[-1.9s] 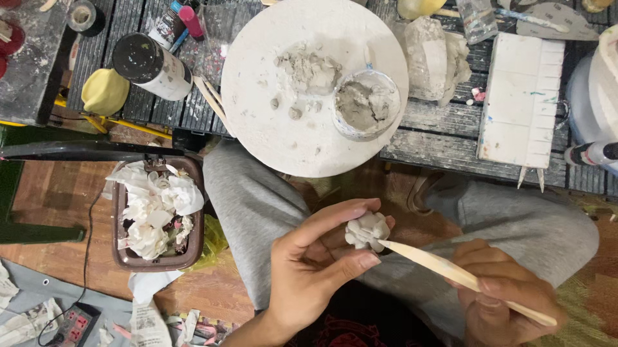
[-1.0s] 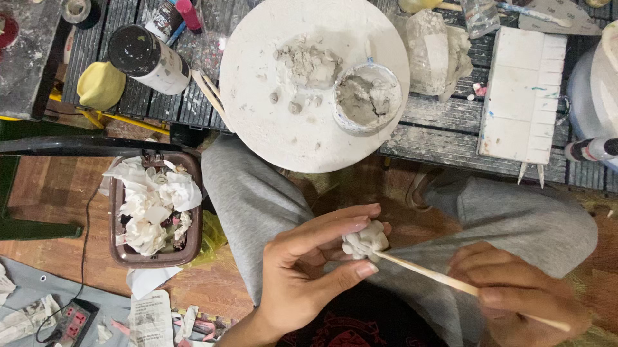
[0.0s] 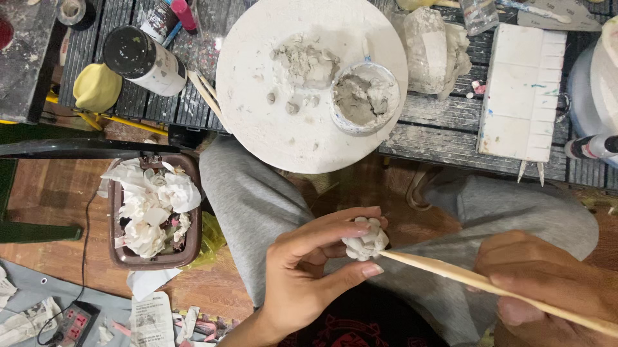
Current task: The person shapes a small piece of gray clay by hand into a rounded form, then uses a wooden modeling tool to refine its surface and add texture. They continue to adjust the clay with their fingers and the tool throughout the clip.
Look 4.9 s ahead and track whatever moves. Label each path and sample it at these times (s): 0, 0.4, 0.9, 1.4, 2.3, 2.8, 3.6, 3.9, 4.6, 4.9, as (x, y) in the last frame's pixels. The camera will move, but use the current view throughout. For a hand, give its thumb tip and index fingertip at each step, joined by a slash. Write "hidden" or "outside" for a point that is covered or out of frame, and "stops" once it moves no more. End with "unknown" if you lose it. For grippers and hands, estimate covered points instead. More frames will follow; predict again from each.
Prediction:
small gray clay figure: (365, 239) (365, 238) (366, 239) (369, 242) (365, 238) (360, 220) (362, 232) (365, 239) (369, 247) (363, 218)
wooden modeling knife: (497, 288) (505, 272) (498, 288) (504, 277) (504, 265) (499, 250) (483, 240) (487, 244) (492, 240) (496, 244)
left hand: (371, 269)/(366, 227) (360, 261)/(361, 217) (360, 267)/(363, 219) (364, 268)/(367, 222) (367, 264)/(364, 218) (348, 235)/(357, 196) (359, 247)/(363, 216) (363, 260)/(366, 226) (370, 275)/(370, 236) (349, 218)/(364, 193)
right hand: (508, 295)/(494, 269) (543, 280)/(518, 256) (490, 298)/(490, 266) (524, 283)/(515, 264) (520, 258)/(497, 247) (515, 244)/(497, 233) (512, 233)/(488, 238) (511, 227)/(489, 240) (516, 223)/(495, 229) (521, 240)/(504, 232)

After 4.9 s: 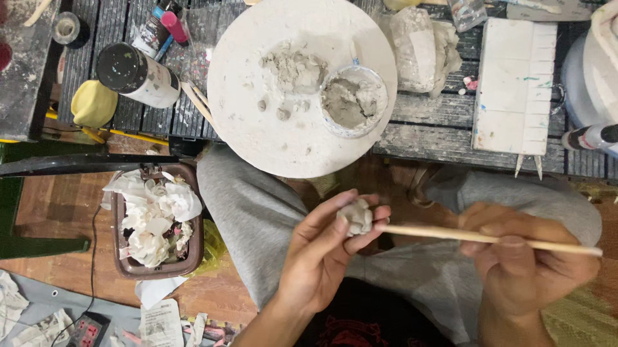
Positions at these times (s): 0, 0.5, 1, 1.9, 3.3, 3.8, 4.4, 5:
small gray clay figure: (355, 218) (362, 222) (366, 232) (376, 235) (378, 225) (374, 215) (367, 233) (368, 239)
wooden modeling knife: (488, 239) (461, 232) (465, 230) (458, 206) (466, 207) (457, 208) (441, 219) (412, 234)
tiny piece of gray clay: hidden hidden hidden hidden (413, 232) (413, 236) (393, 240) (376, 254)
left hand: (341, 218)/(355, 192) (346, 212)/(364, 201) (353, 225)/(371, 213) (387, 269)/(390, 217) (386, 255)/(384, 208) (379, 234)/(377, 206) (375, 261)/(375, 222) (369, 260)/(380, 231)
right hand: (511, 234)/(496, 226) (477, 233)/(463, 222) (477, 224)/(462, 218) (419, 242)/(431, 234) (427, 241)/(456, 234) (432, 243)/(453, 237) (411, 251)/(436, 247) (391, 264)/(408, 260)

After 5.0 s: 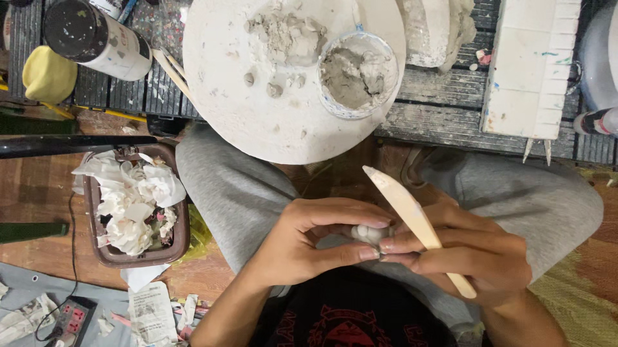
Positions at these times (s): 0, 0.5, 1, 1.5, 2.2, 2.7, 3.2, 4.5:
small gray clay figure: (369, 232) (373, 248) (368, 226) (369, 227) (365, 235) (368, 234) (376, 230) (371, 241)
wooden modeling knife: (421, 229) (424, 236) (421, 235) (424, 232) (408, 206) (488, 227) (420, 249) (450, 264)
left hand: (369, 254)/(382, 224) (366, 270)/(380, 233) (366, 242)/(378, 208) (365, 244)/(378, 212) (367, 257)/(379, 231) (355, 245)/(372, 231) (365, 241)/(378, 227) (372, 264)/(384, 233)
right hand: (396, 263)/(415, 259) (394, 270)/(415, 259) (391, 264)/(414, 258) (396, 257)/(412, 252) (385, 258)/(409, 238) (528, 290)/(483, 250) (376, 303)/(406, 280) (421, 308)/(429, 289)

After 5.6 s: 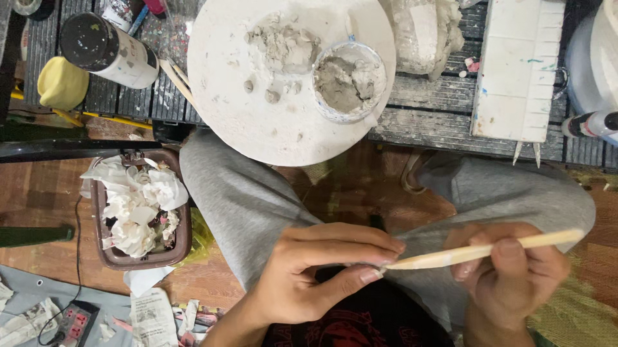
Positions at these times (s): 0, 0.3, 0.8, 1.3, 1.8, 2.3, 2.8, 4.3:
small gray clay figure: (369, 267) (370, 270) (372, 266) (372, 265) (371, 248) (371, 244) (367, 235) (247, 116)
wooden modeling knife: (480, 252) (463, 239) (505, 274) (500, 282) (440, 243) (455, 242) (478, 239) (323, 72)
tiny piece of gray clay: hidden hidden hidden hidden hidden (392, 258) (412, 252) (303, 91)
left hand: (376, 274)/(387, 257) (377, 281)/(387, 260) (377, 284)/(389, 250) (380, 280)/(388, 249) (378, 283)/(372, 223) (378, 277)/(372, 223) (369, 263)/(365, 209) (265, 129)/(245, 86)
right hand: (511, 242)/(476, 244) (490, 220)/(463, 231) (518, 281)/(497, 261) (514, 282)/(496, 272) (393, 274)/(421, 265) (395, 268)/(434, 270) (410, 264)/(442, 264) (302, 108)/(309, 99)

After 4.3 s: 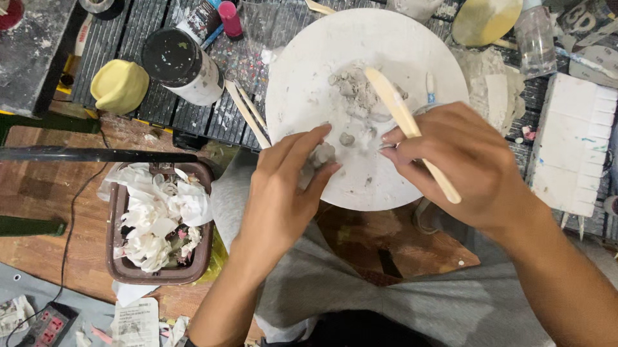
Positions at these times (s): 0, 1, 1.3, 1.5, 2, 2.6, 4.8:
small gray clay figure: (322, 156) (315, 142) stops
wooden modeling knife: (413, 133) (509, 166) outside outside (483, 55) (451, 63) (457, 55)
tiny piece of gray clay: (388, 146) hidden hidden hidden (329, 1) hidden hidden
left hand: (333, 169)/(325, 128) (419, 210)/(431, 186) (394, 163)/(397, 148) (373, 143)/(373, 130) (331, 31)/outside (359, 28)/(354, 3) (300, 18)/(307, 7)
right hand: (382, 160)/(396, 156) (433, 202)/(466, 198) (560, 89)/(532, 91) (582, 50)/(543, 53) (487, 57)/(478, 80) (501, 65)/(491, 87) unknown

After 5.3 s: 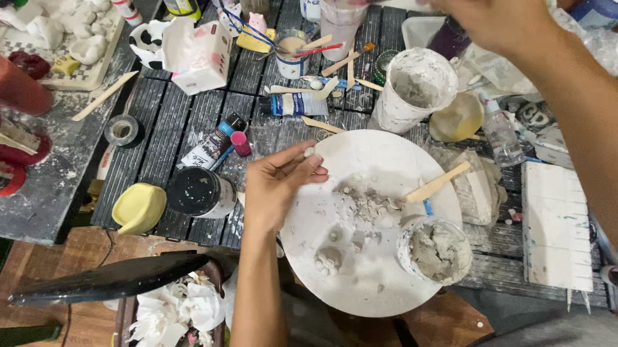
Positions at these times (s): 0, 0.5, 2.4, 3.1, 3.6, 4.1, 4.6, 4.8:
tiny piece of gray clay: (309, 151) (316, 157) hidden hidden hidden (465, 343) (459, 342) outside
left hand: (314, 160)/(314, 142) (322, 168)/(318, 148) (335, 169)/(336, 156) outside outside outside/(461, 346) (448, 342)/(456, 334) (449, 345)/(460, 343)

